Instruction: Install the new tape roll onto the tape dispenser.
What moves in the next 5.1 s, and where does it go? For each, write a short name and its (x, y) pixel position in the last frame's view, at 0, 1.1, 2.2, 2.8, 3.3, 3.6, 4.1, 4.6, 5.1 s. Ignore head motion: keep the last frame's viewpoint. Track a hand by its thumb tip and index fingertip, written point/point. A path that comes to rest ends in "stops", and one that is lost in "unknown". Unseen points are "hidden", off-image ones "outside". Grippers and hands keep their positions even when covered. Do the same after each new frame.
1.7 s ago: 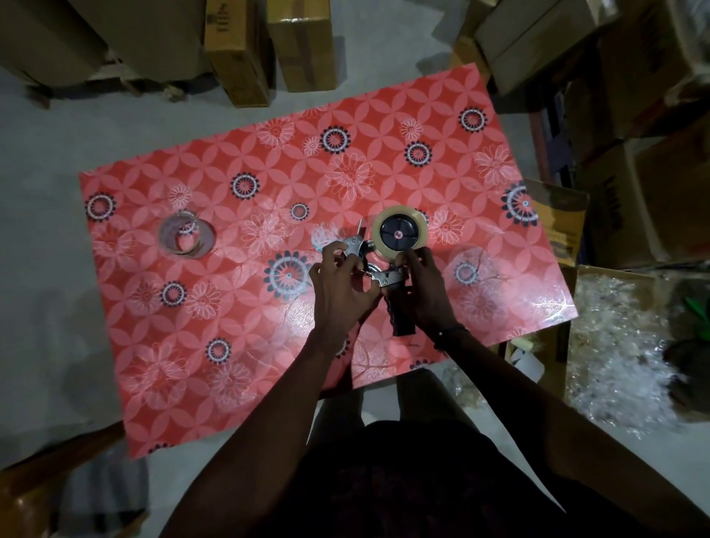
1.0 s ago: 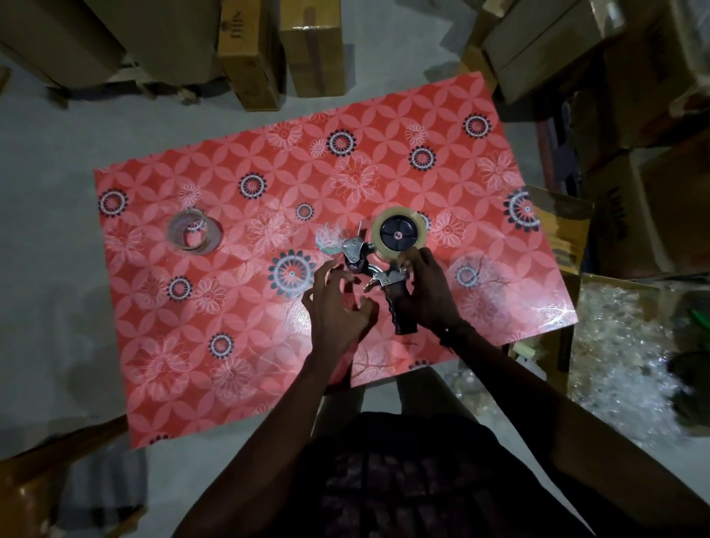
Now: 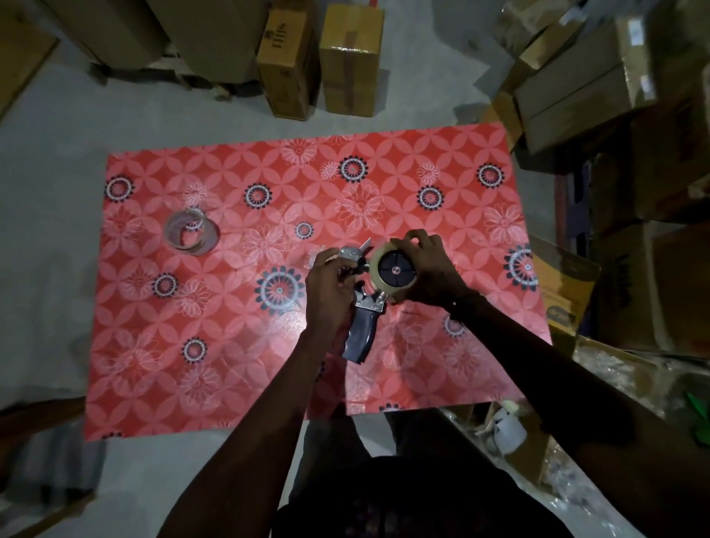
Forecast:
black and metal tape dispenser: (368, 300) (368, 298) (364, 300) (357, 307) (355, 308) (355, 310) (357, 312) stops
full roll of clear yellowish tape: (394, 268) (390, 268) (386, 272) (378, 275) (372, 278) (369, 279) stops
left hand: (348, 282)/(353, 267) (364, 278)/(365, 270) (343, 287)/(349, 289) (328, 297)/(336, 300) (333, 300)/(332, 301) (325, 301)/(320, 306) (319, 308)/(313, 308) (315, 310)/(309, 311) (313, 311)/(311, 311)
right hand: (394, 309)/(402, 249) (383, 300)/(394, 247) (387, 308)/(376, 248) (385, 305)/(364, 258) (368, 307)/(359, 260) (372, 305)/(357, 268) (381, 312)/(353, 264) (382, 302)/(364, 255) (384, 314)/(372, 262)

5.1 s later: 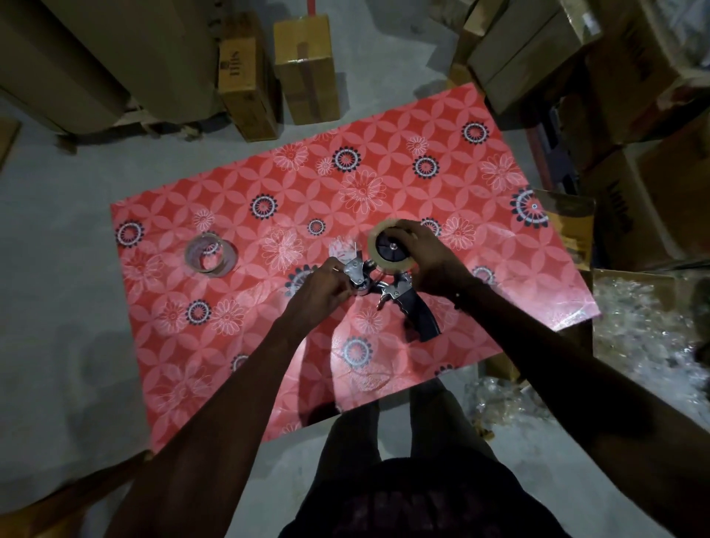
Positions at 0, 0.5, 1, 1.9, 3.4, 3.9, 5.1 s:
black and metal tape dispenser: (394, 288) (395, 290) (396, 288) (394, 295) (393, 298) (390, 293) (363, 218)
full roll of clear yellowish tape: (392, 246) (391, 247) (387, 248) (379, 255) (378, 256) (372, 253) (317, 177)
left hand: (347, 297)/(346, 296) (345, 304)/(346, 307) (343, 306)/(337, 308) (348, 320)/(343, 320) (331, 305)/(334, 305) (340, 296)/(341, 290) (316, 244)/(303, 240)
right hand: (416, 280)/(392, 234) (391, 278)/(394, 227) (406, 269)/(379, 225) (398, 324)/(413, 266) (402, 296)/(411, 288) (398, 291)/(406, 278) (353, 243)/(382, 198)

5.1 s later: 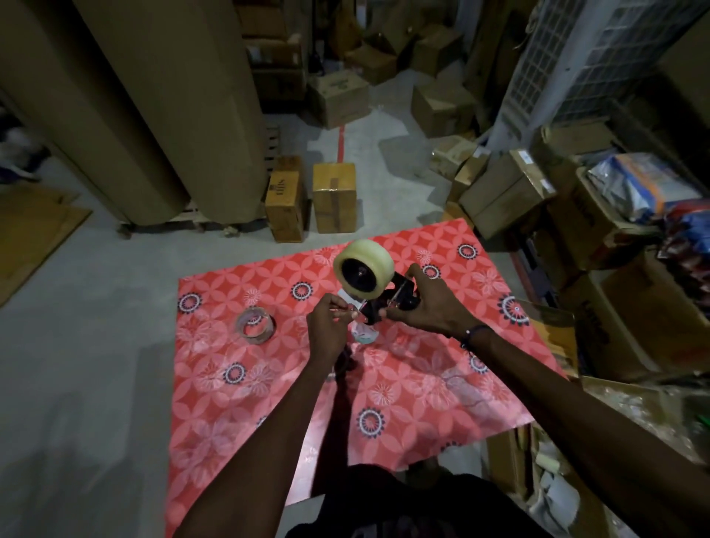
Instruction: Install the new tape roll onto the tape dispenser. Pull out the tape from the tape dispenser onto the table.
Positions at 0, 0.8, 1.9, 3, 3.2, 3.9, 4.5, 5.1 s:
black and metal tape dispenser: (390, 300) (423, 326) (443, 384) (440, 386) (442, 387) (452, 400) (464, 416) (475, 436)
full roll of clear yellowish tape: (364, 268) (416, 282) (426, 353) (424, 352) (426, 353) (438, 365) (450, 379) (462, 395)
left hand: (352, 317)/(343, 313) (378, 325)/(375, 314) (397, 429)/(375, 381) stops
right hand: (384, 315)/(406, 286) (428, 322)/(442, 341) (441, 400)/(460, 378) (435, 398)/(458, 368) (436, 405)/(460, 373) (448, 415)/(473, 386) (459, 431)/(484, 401) (469, 450)/(494, 420)

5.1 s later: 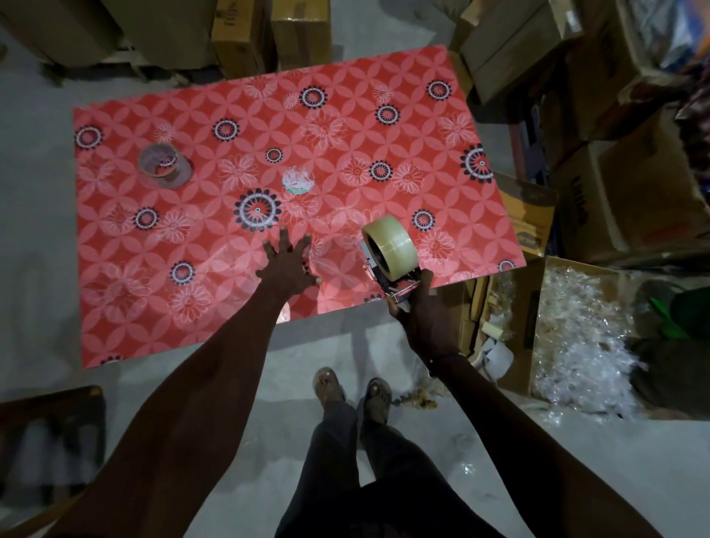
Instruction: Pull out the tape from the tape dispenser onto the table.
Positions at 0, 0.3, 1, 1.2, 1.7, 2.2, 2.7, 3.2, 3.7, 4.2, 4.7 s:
black and metal tape dispenser: (397, 286) (405, 298) (417, 322) (421, 327) (427, 339) (437, 339) (459, 352) (466, 323) (413, 264) (306, 177) (362, 130)
full roll of clear yellowish tape: (390, 246) (398, 261) (411, 286) (416, 289) (424, 300) (443, 302) (472, 312) (454, 277) (391, 217) (306, 115) (336, 83)
left hand: (320, 282)/(307, 236) (319, 283)/(305, 236) (317, 282)/(304, 235) (318, 282)/(304, 236) (318, 281)/(302, 235) (318, 281)/(302, 235) (320, 280)/(307, 242) (323, 307)/(321, 295) (289, 273)/(287, 264) (190, 163)/(197, 167) (229, 146)/(233, 146)
right hand: (388, 299)/(421, 272) (396, 312)/(428, 287) (407, 336)/(441, 310) (413, 340)/(443, 316) (417, 352)/(446, 331) (428, 354)/(454, 337) (448, 363)/(479, 345) (466, 348)/(481, 314) (406, 286)/(428, 243) (331, 185)/(316, 186) (370, 136)/(376, 115)

